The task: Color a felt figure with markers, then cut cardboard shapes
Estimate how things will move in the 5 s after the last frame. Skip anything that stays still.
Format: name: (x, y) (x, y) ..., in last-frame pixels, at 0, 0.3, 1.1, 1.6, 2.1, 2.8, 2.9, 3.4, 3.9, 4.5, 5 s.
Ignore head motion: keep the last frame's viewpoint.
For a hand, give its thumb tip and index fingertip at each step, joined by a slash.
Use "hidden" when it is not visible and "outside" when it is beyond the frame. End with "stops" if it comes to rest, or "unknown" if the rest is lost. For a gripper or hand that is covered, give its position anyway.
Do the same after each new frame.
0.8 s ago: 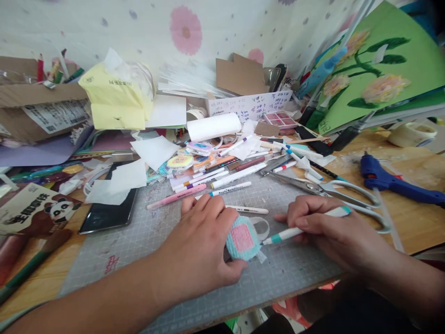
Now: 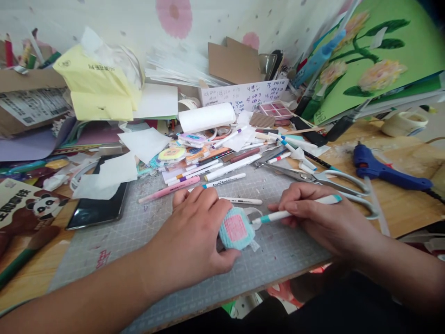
white marker with teal ends: (299, 210) (302, 215) (301, 216) (300, 209) (299, 209) (295, 205) (300, 208) (291, 207) (292, 208) (296, 203) (287, 200)
right hand: (281, 207)/(290, 216) (283, 209)/(292, 217) (280, 207)/(289, 218) (281, 205)/(289, 215) (281, 206)/(289, 216) (281, 203)/(288, 211) (281, 203)/(288, 211) (279, 202)/(286, 211) (280, 200)/(287, 212) (278, 198)/(285, 207) (274, 196)/(281, 204)

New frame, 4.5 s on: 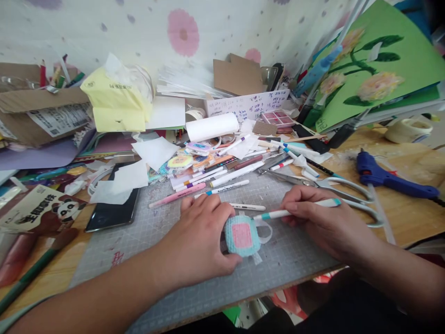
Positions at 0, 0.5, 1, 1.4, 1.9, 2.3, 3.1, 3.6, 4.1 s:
white marker with teal ends: (298, 210) (290, 206) (293, 208) (292, 209) (291, 208) (291, 211) (285, 213) (288, 212) (296, 211)
right hand: (280, 205)/(287, 214) (277, 203)/(283, 210) (277, 204)/(285, 213) (277, 203)/(283, 211) (273, 205)/(279, 215) (274, 208)/(280, 217) (270, 208)/(276, 217) (270, 209)/(276, 218) (279, 208)/(287, 217)

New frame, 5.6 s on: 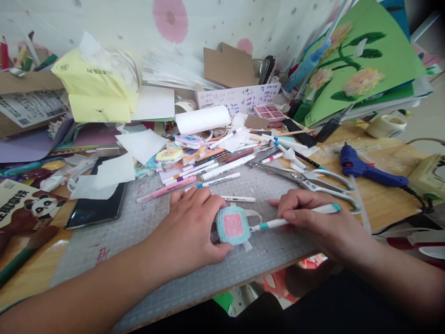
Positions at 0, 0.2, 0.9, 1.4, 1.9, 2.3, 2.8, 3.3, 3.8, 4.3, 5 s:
white marker with teal ends: (296, 218) (298, 218) (295, 217) (282, 203) (295, 212) (303, 222) (301, 226) (301, 223) (306, 230) (306, 241) (307, 242)
left hand: (228, 245)/(224, 213) (229, 246)/(223, 214) (228, 250)/(223, 216) (228, 249)/(224, 215) (231, 249)/(219, 216) (228, 248)/(229, 201) (224, 247)/(224, 212) (230, 251)/(219, 214) (224, 252)/(228, 214) stops
right hand: (282, 217)/(290, 227) (283, 217)/(292, 228) (276, 210)/(285, 220) (269, 199)/(277, 209) (278, 206)/(289, 217) (285, 217)/(289, 223) (283, 223)/(288, 230) (283, 222)/(288, 230) (287, 226)/(292, 233) (285, 238)/(292, 248) (286, 235)/(293, 244)

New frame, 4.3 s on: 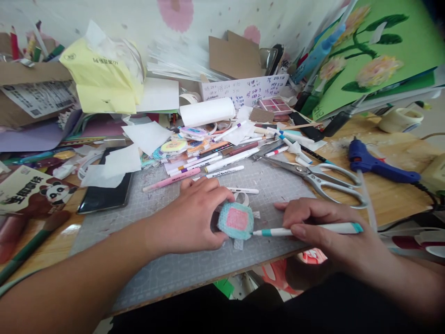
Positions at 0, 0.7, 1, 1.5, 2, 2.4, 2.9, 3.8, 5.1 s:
white marker with teal ends: (308, 230) (309, 231) (308, 229) (305, 218) (346, 195) (381, 231) (288, 212) (303, 269) (249, 186)
pink marker: (172, 180) (172, 180) (172, 180) (172, 180) (172, 180) (172, 180) (172, 180) (172, 180) (167, 172)
left hand: (224, 233)/(232, 205) (228, 232)/(233, 205) (225, 234)/(231, 206) (226, 236)/(230, 206) (219, 211)/(214, 190) (209, 200)/(220, 198) (221, 208)/(218, 200) (288, 330)/(249, 277) (151, 183)/(151, 186)
right hand: (287, 227)/(294, 237) (288, 225)/(295, 233) (289, 219)/(296, 227) (289, 208)/(295, 218) (351, 188)/(322, 181) (397, 232)/(352, 214) (280, 217)/(283, 215) (271, 297)/(257, 294) (275, 189)/(269, 188)

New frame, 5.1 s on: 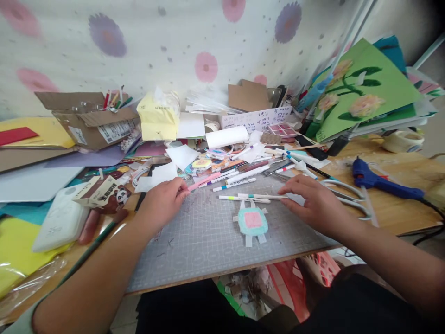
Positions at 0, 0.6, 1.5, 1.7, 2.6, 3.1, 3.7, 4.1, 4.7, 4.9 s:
pink marker: (200, 183) (310, 246) (312, 245) (307, 249) (306, 251) (308, 249) (310, 247) (311, 250) (291, 259) (291, 259)
left hand: (188, 191)/(187, 193) (294, 258)/(267, 257) (243, 236)/(247, 204) (242, 234)/(246, 213) (242, 232)/(245, 215) stops
right hand: (284, 198)/(280, 198) (282, 252)/(269, 249) (281, 231)/(295, 242) (276, 236)/(291, 249) (277, 238)/(286, 250) (278, 236)/(289, 250) (280, 234)/(292, 248) (279, 237)/(292, 251) (263, 246)/(274, 260) (262, 247)/(271, 260)

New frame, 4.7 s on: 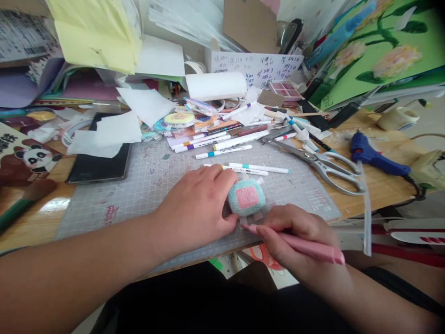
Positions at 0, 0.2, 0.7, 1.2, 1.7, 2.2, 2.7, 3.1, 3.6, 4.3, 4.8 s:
teal and pink felt figure: (247, 198) (247, 197) (247, 198) (247, 198) (246, 199) (256, 214) (251, 185) (240, 182) (241, 193) (243, 197) (242, 198)
pink marker: (294, 242) (294, 243) (300, 242) (300, 239) (351, 185) (295, 173) (308, 163) (298, 178) (348, 180) (302, 227) (303, 226)
left hand: (233, 210)/(234, 190) (232, 210)/(233, 191) (232, 212)/(234, 192) (231, 212)/(234, 190) (229, 212)/(239, 187) (231, 220)/(255, 194) (243, 216)/(235, 164) (230, 205)/(230, 167) (226, 206)/(237, 181) (223, 207)/(238, 188) (222, 204)/(236, 189)
right hand: (260, 228)/(273, 244) (259, 229)/(269, 244) (263, 227)/(276, 243) (264, 222)/(279, 240) (320, 185)/(313, 178) (261, 192)/(261, 175) (268, 164)/(275, 154) (261, 171)/(269, 163) (326, 166)/(300, 158) (265, 223)/(277, 231) (266, 222)/(277, 231)

